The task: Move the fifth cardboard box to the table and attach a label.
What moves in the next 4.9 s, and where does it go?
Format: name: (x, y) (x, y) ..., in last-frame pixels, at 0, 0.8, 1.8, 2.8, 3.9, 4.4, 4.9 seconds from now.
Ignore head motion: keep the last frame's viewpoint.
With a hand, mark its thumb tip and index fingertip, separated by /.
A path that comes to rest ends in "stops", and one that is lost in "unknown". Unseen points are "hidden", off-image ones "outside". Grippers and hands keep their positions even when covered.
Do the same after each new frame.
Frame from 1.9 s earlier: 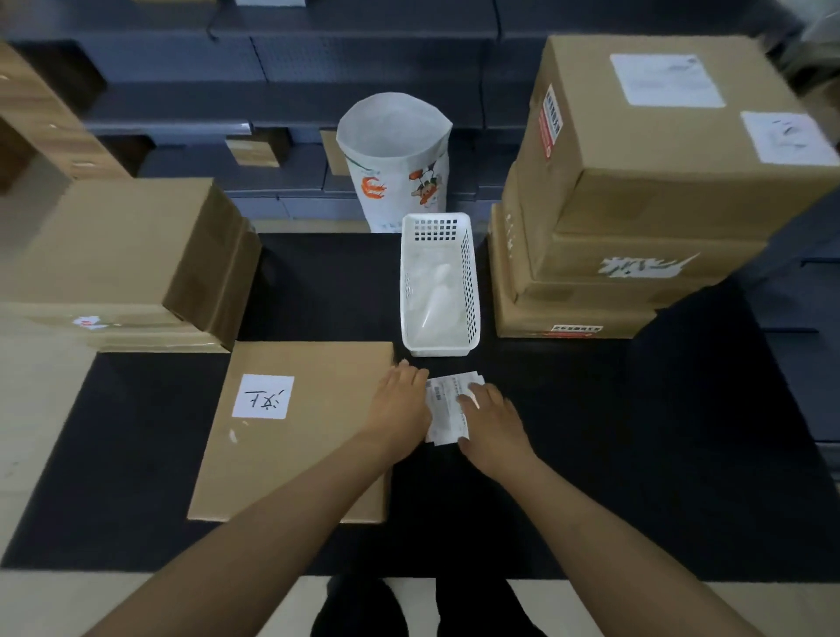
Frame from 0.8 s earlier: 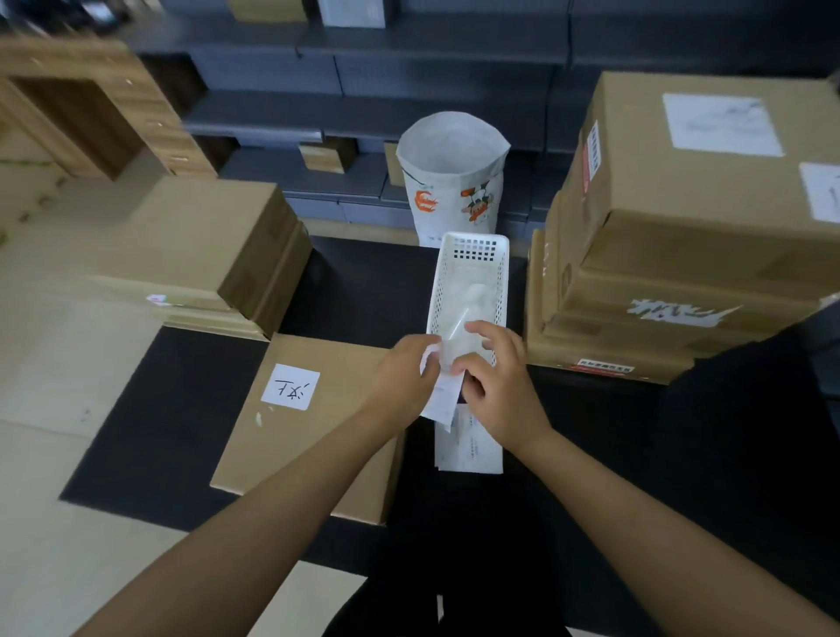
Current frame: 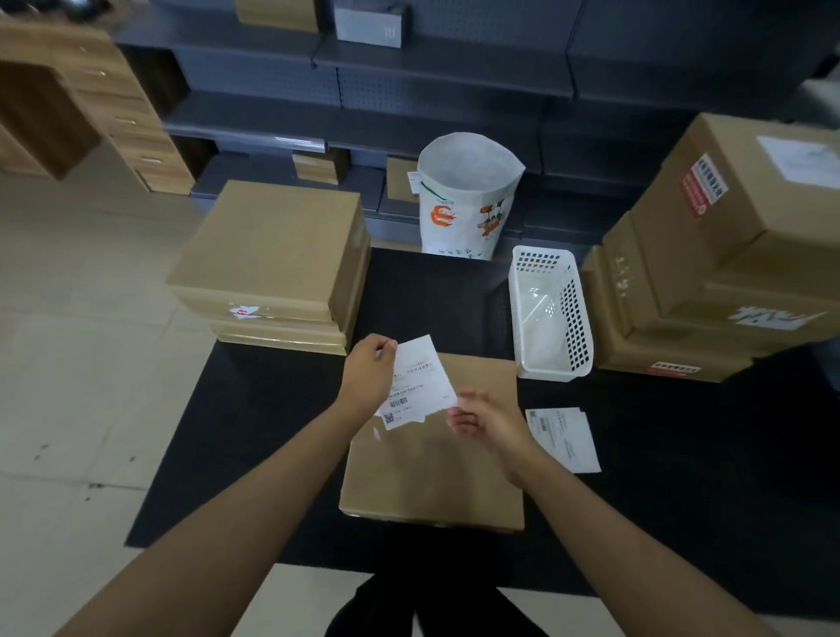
white printed shipping label: (416, 382) (430, 397) (411, 296) (464, 292) (456, 363) (460, 423) (464, 434)
translucent label backing sheet: hidden hidden (492, 397) (547, 326) hidden hidden hidden
left hand: (389, 339)/(395, 349) (456, 391)/(455, 391) (375, 270)/(382, 273) (436, 277)/(440, 279) (417, 351)/(407, 354) (427, 410)/(421, 422) (433, 420)/(424, 428)
right hand: (457, 400)/(450, 397) (455, 395)/(472, 377) (525, 410)/(520, 406) (568, 320)/(571, 345) (491, 362)/(485, 366) (498, 418)/(496, 430) (501, 430)/(501, 439)

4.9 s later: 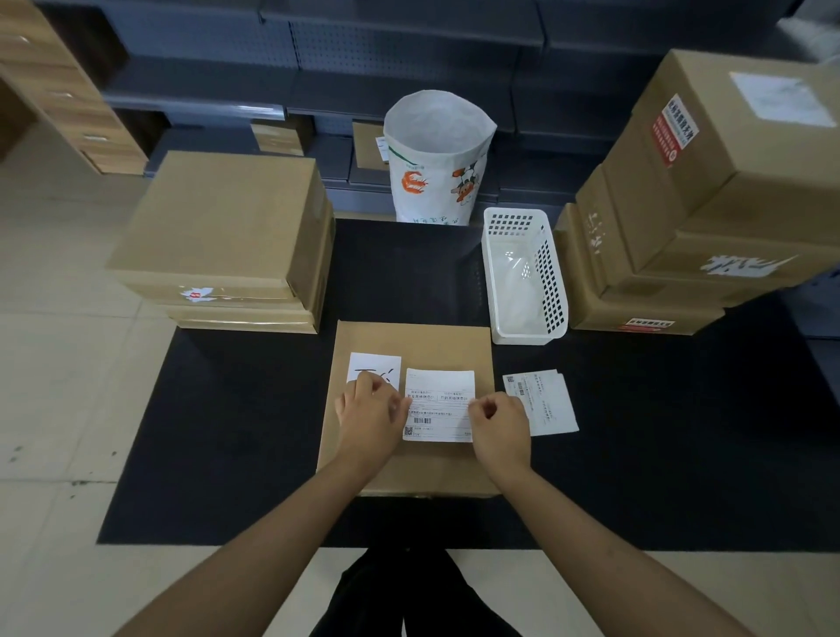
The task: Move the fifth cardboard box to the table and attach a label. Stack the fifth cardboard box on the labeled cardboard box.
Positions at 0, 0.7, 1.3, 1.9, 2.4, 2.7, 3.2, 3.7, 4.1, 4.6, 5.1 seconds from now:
left hand: (405, 394)/(397, 402) (406, 394)/(398, 403) (410, 397)/(403, 377) (426, 412)/(423, 376) (430, 412)/(426, 376) (407, 404)/(385, 368) (440, 452)/(431, 405) (432, 453)/(415, 403) (425, 461)/(404, 420) (335, 433)/(304, 418) (334, 438)/(322, 432)
right hand: (475, 398)/(476, 407) (471, 399)/(474, 408) (456, 398)/(471, 373) (438, 409)/(449, 376) (435, 416)/(438, 377) (443, 411)/(481, 372) (433, 441)/(441, 398) (436, 449)/(460, 400) (431, 464)/(466, 412) (474, 428)/(510, 420) (470, 429)/(494, 426)

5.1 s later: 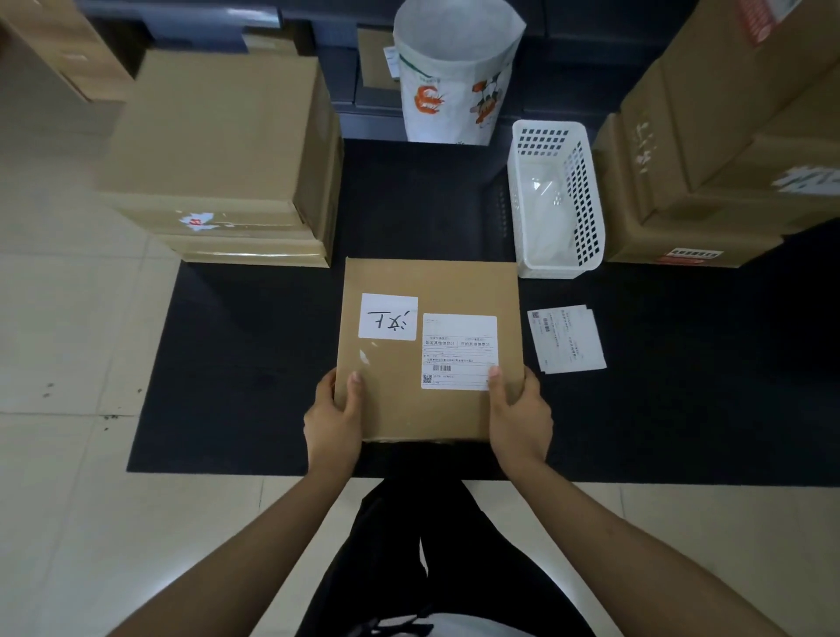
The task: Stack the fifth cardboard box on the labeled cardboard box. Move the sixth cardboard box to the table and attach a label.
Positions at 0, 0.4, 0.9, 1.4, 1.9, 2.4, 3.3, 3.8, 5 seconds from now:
cardboard box with handwritten sticker: (430, 349) (506, 357) (735, 410) outside outside outside outside outside hidden
left hand: (353, 373)/(339, 368) (430, 381)/(408, 370) (668, 434)/(624, 418) outside/(780, 382) outside outside/(808, 215) (813, 210)/(763, 209) outside outside
right hand: (495, 365)/(519, 362) (586, 378)/(597, 373) outside/(823, 425) outside outside outside outside outside (453, 572)/(417, 545)

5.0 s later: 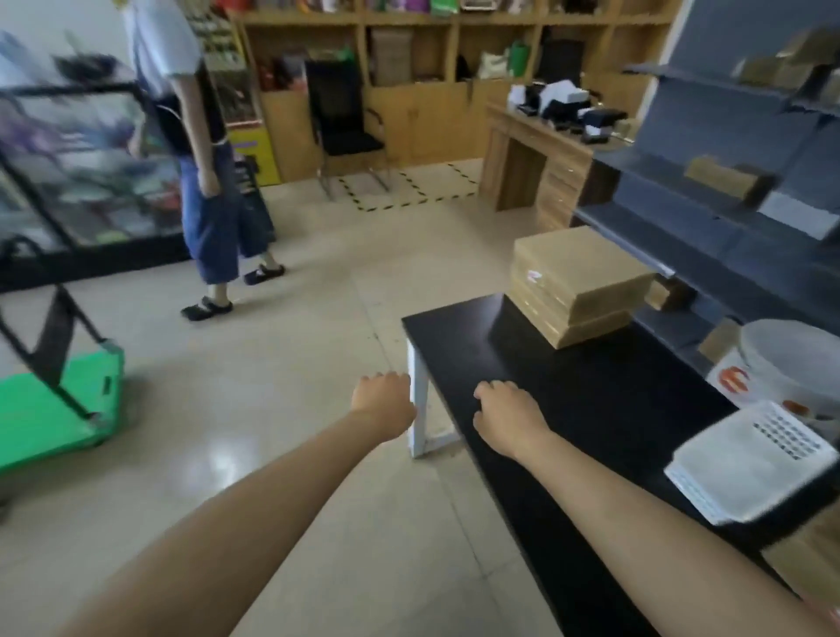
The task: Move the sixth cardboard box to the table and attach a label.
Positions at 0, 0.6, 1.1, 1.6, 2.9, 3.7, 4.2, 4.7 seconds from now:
plain cardboard box: (580, 272) (580, 272) (580, 272) (580, 272) (578, 285) (621, 342) (562, 409) (561, 419)
left hand: (408, 396)/(403, 384) (262, 325)/(256, 322) (325, 240)/(323, 238) (484, 229)/(491, 227) (549, 235)/(542, 243) (580, 284)/(573, 291) (527, 356)/(520, 359) (525, 375)/(519, 369)
right hand: (481, 404)/(479, 390) (336, 309)/(334, 304) (366, 243)/(370, 244) (510, 248)/(516, 252) (602, 275)/(604, 305) (653, 355)/(650, 390) (598, 441)/(595, 469) (587, 455)/(589, 487)

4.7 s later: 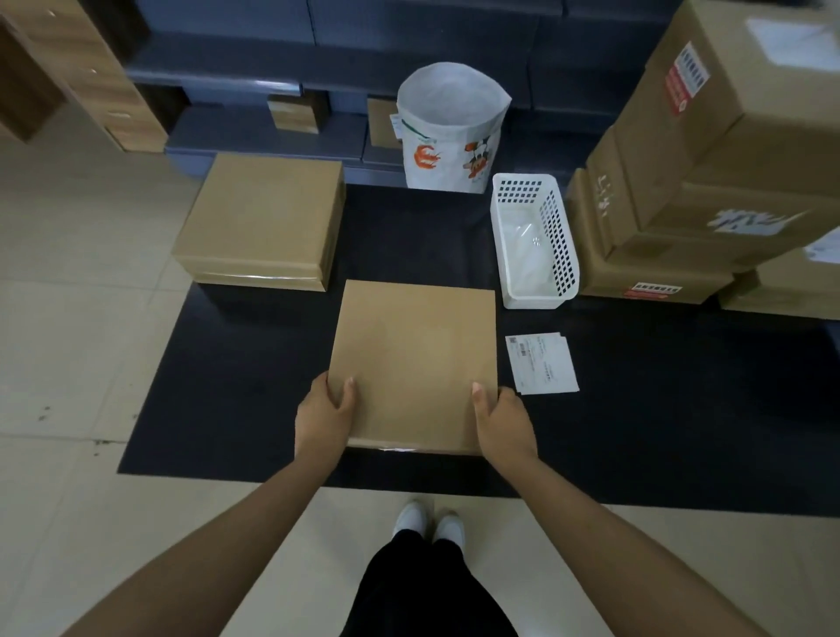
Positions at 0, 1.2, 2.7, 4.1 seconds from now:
white printed shipping label: (542, 363) (543, 363) (500, 300) (392, 311)
left hand: (354, 378)/(334, 371) (538, 355)/(517, 319) (479, 261)/(486, 238) (390, 302)/(402, 293)
right hand: (475, 382)/(491, 393) (548, 366)/(549, 324) (545, 276)/(533, 284) (404, 301)/(387, 309)

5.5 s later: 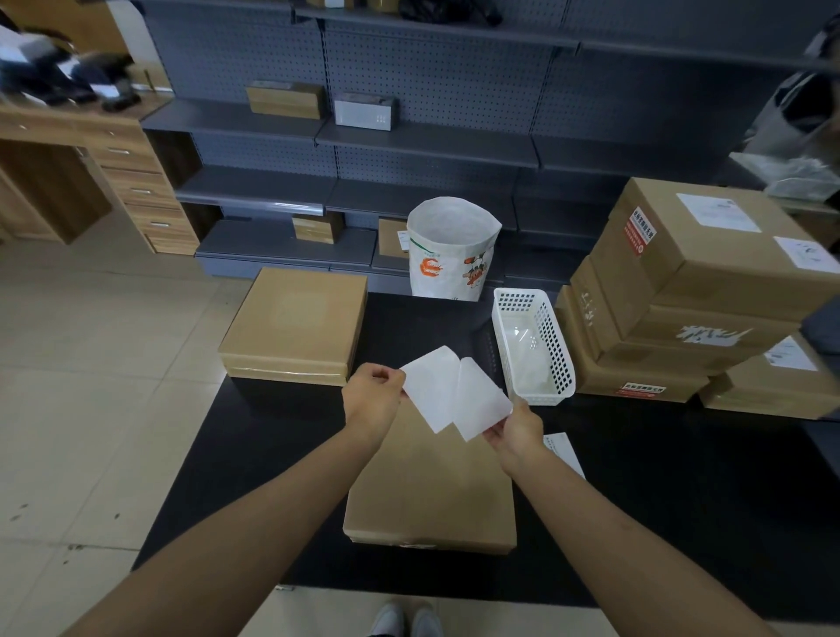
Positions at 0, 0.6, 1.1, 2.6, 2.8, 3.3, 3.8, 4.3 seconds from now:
white printed shipping label: (432, 386) (428, 352) (485, 330) (434, 403) (440, 415) (438, 443) stops
translucent label backing sheet: (480, 399) (523, 402) (556, 314) (528, 336) stops
left hand: (395, 373)/(395, 374) (406, 346)/(405, 346) (464, 324)/(465, 323) (405, 394)/(404, 403) (410, 405)/(406, 415) (416, 434)/(403, 441) (428, 442)/(426, 412) (429, 452)/(426, 422)
right hand: (509, 404)/(490, 404) (548, 385)/(540, 391) (561, 320)/(556, 330) (462, 395)/(458, 402) (467, 410)/(471, 422) (460, 438)/(466, 450) (448, 437)/(458, 410) (441, 447)/(448, 415)

